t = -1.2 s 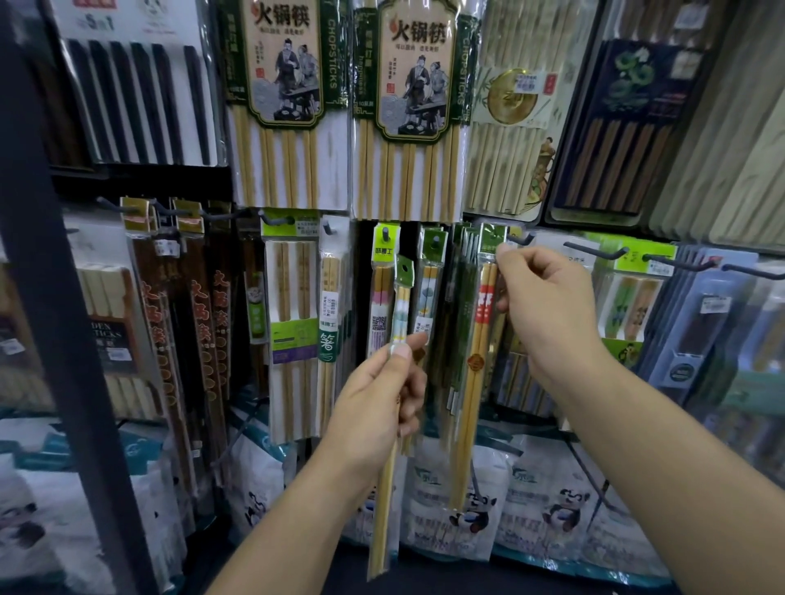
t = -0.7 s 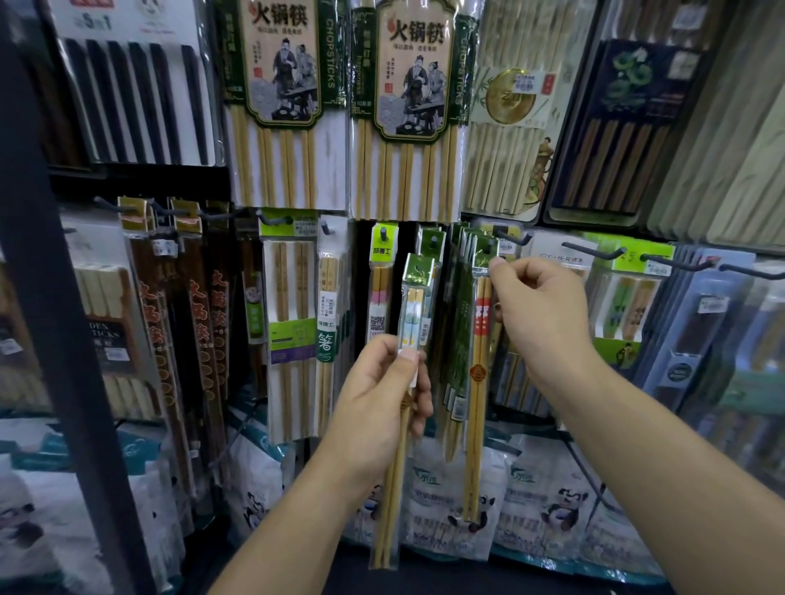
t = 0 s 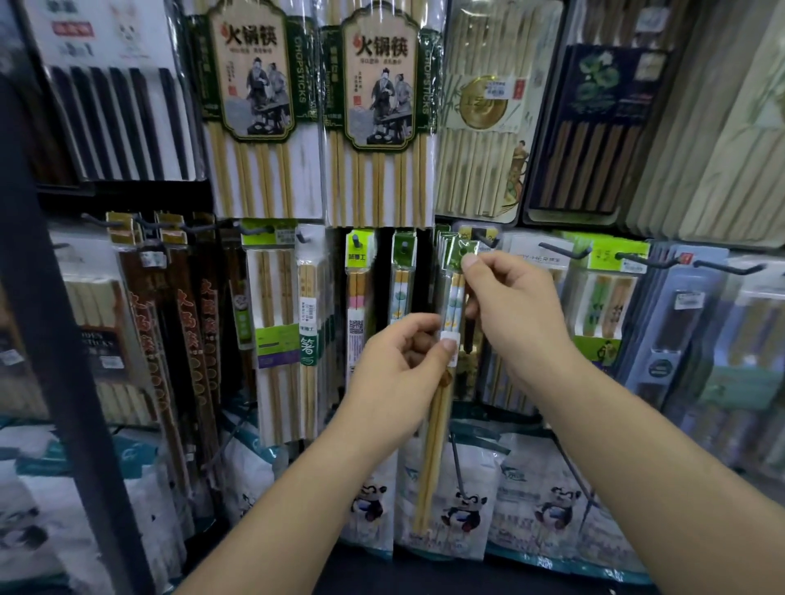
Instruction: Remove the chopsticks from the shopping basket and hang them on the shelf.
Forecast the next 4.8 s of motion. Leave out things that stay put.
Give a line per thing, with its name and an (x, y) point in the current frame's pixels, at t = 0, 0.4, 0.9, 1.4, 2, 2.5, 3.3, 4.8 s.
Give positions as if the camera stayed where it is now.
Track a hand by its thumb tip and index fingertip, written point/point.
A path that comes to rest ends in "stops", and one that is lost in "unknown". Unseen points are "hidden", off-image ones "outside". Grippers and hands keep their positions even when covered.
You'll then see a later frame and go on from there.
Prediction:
chopstick pack with pale blue pattern and green header: (443, 380) (449, 368) (443, 351) (448, 337) (447, 350) stops
left hand: (453, 336)/(452, 316) (453, 333)/(451, 313) (444, 339)/(442, 322) (449, 293)/(431, 291) (444, 360)/(430, 354) (389, 325)/(387, 315) (396, 365)/(413, 358) (304, 378)/(312, 389)
right hand: (468, 253)/(455, 279) (473, 242)/(463, 269) (473, 257)/(468, 286) (463, 318)/(460, 294) (467, 342)/(466, 319) (404, 358)/(415, 316) (414, 358)/(420, 332) (360, 400)/(361, 372)

